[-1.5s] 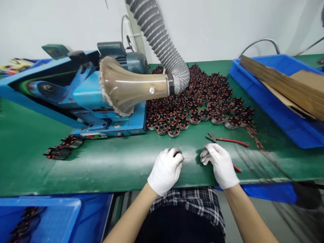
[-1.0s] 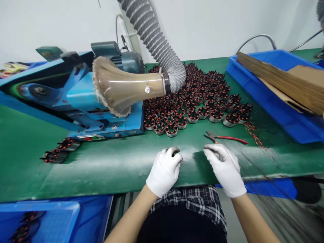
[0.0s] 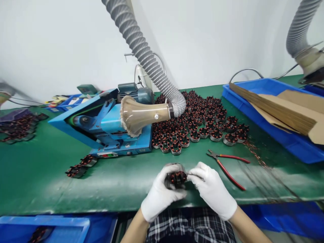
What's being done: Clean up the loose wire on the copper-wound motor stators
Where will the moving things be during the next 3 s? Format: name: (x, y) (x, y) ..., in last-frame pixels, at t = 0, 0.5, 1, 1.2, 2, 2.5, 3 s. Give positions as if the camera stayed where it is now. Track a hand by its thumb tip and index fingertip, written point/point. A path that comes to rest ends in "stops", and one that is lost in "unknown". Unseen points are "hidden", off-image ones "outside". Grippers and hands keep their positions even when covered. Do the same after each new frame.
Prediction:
red-handled cutting pliers: (223, 163) (223, 163) (223, 163) (223, 163) (223, 163) (221, 164) (201, 198)
copper-wound motor stator: (176, 179) (177, 182) (175, 183) (176, 192) (176, 183) (184, 180) (183, 181)
left hand: (181, 189)/(179, 172) (180, 195)/(185, 187) (179, 193)/(181, 178) (181, 197)/(185, 183) (180, 196)/(180, 175) (185, 180)/(187, 182) (185, 181)/(186, 182)
right hand: (191, 174)/(187, 181) (193, 175)/(188, 182) (191, 180)/(194, 194) (191, 178)/(193, 190) (212, 172)/(207, 177) (220, 168)/(222, 164) (199, 207)/(201, 210)

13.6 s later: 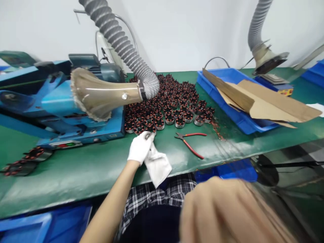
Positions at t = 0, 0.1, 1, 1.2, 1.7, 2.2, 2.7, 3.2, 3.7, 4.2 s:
copper-wound motor stator: (20, 169) (20, 169) (20, 169) (20, 169) (20, 169) (13, 178) (133, 159) (153, 156) stops
left hand: (154, 134)/(153, 136) (155, 132)/(152, 130) (172, 188)/(176, 190) (182, 188)/(176, 186) (157, 198)/(153, 194) (10, 183)/outside (128, 169)/(132, 163) (154, 166)/(142, 144) (153, 163)/(146, 141) (156, 162)/(151, 144)

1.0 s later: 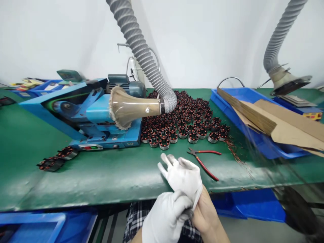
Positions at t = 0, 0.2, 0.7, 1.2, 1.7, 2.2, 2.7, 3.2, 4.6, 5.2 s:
copper-wound motor stator: (51, 164) (51, 164) (51, 164) (45, 172) (145, 170) (164, 170) (163, 167) (164, 167) (165, 168) (166, 171)
left hand: (187, 210)/(192, 212) (197, 212)/(191, 208) (169, 218)/(165, 212) (45, 176)/(35, 171) (141, 180)/(145, 174) (165, 180)/(156, 156) (165, 177)/(160, 153) (168, 176)/(164, 157) (169, 174)/(164, 156) (169, 177)/(165, 161)
right hand: (190, 171)/(185, 166) (194, 145)/(186, 151) (169, 150)/(168, 157) (164, 178)/(165, 179) (166, 172)/(164, 179) (170, 159)/(168, 161) (164, 165)/(163, 160) (187, 155)/(188, 152) (183, 159)/(182, 160) (181, 164)/(175, 165)

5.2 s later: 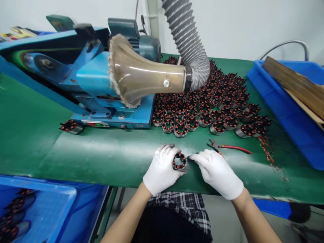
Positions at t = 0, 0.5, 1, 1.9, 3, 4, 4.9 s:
red-handled cutting pliers: (224, 150) (224, 150) (224, 150) (224, 150) (224, 150) (224, 150) (219, 192)
copper-wound motor stator: (179, 161) (183, 163) (187, 162) (179, 161) (185, 172) (181, 167) (190, 169)
left hand: (184, 170)/(180, 152) (191, 174)/(192, 145) (188, 164)/(190, 163) (181, 170)/(181, 149) (185, 181)/(193, 164) (180, 179)/(186, 162) (193, 166)/(193, 170)
right hand: (202, 159)/(192, 158) (191, 169)/(181, 154) (194, 158)/(197, 172) (195, 162)/(188, 158) (201, 168)/(198, 170) (200, 168)/(194, 171) (216, 194)/(210, 189)

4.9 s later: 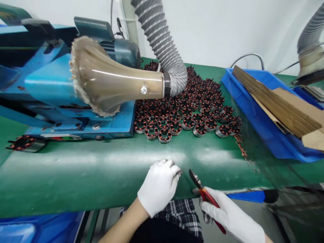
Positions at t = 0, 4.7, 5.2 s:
red-handled cutting pliers: (205, 194) (206, 155) (206, 155)
left hand: (178, 173)/(179, 176) (199, 171)/(195, 172) (199, 170)/(194, 171)

